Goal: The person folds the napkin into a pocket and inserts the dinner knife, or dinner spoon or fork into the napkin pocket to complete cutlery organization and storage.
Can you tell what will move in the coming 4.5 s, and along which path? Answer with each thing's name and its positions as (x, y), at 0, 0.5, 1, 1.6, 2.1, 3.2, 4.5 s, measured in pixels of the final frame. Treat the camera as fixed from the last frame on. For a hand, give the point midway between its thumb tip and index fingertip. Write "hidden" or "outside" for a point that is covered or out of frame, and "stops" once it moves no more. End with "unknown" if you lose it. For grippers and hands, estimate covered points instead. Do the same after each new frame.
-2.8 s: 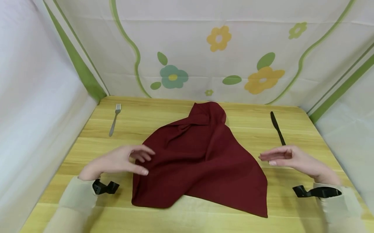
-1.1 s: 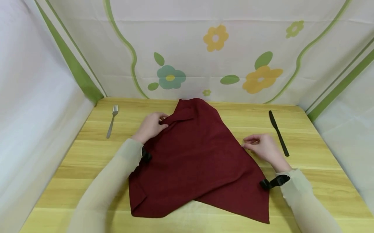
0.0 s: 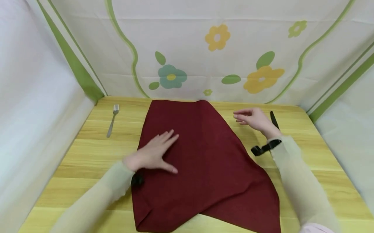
dark red cloth napkin: (198, 167) (197, 167) (200, 166) (199, 167) (204, 165) stops
left hand: (176, 152) (169, 178) (165, 183) unknown
right hand: (236, 116) (222, 127) (232, 121) (223, 132) (260, 113) (257, 166) (256, 114)

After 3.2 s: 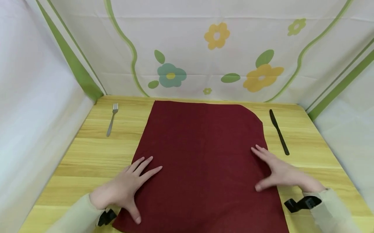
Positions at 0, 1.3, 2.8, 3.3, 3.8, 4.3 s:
dark red cloth napkin: (203, 166) (205, 165) (203, 163) (203, 162) (203, 161) (205, 155)
left hand: (154, 189) (157, 102) (154, 104) (152, 98) (151, 96) (148, 94)
right hand: (256, 164) (255, 113) (251, 109) (251, 108) (256, 101) (263, 96)

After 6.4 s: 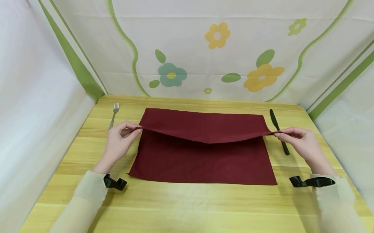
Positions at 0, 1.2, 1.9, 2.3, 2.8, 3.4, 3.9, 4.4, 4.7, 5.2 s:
dark red cloth napkin: (204, 146) (204, 151) (201, 154) (202, 154) (202, 154) (204, 145) (205, 141) (205, 141) (205, 141) (206, 134)
left hand: (138, 130) (135, 173) (128, 178) (136, 159) (142, 123) (142, 115) (143, 119) (139, 147) (139, 157) (142, 141)
right hand: (279, 135) (275, 170) (275, 176) (275, 155) (265, 126) (263, 119) (262, 119) (270, 143) (270, 154) (269, 151)

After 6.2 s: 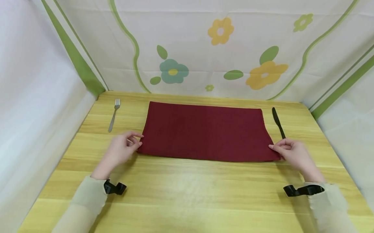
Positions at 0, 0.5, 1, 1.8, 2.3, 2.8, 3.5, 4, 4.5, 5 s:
dark red cloth napkin: (207, 132) (206, 132) (206, 133) (207, 134) (207, 134) (203, 136) (200, 143) stops
left hand: (140, 141) (140, 146) (140, 137) (150, 102) (150, 104) (145, 108) (152, 104) (205, 115) (234, 123) (245, 117)
right hand: (274, 148) (271, 152) (273, 147) (265, 108) (258, 110) (259, 112) (265, 118) (271, 140) (271, 157) (270, 165)

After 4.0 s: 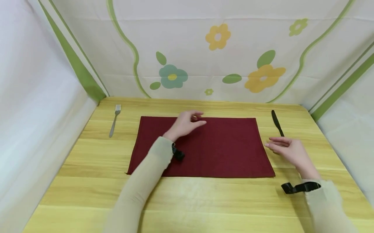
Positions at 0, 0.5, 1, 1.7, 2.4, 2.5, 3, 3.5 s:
dark red cloth napkin: (200, 147) (200, 147) (200, 147) (199, 146) (200, 147) (200, 146) (203, 147) (210, 146)
left hand: (205, 118) (233, 126) (244, 119) (250, 119) (259, 129) (258, 129) (252, 119) (247, 110)
right hand: (271, 142) (271, 159) (271, 168) (270, 171) (269, 155) (270, 150) (264, 157) (278, 165)

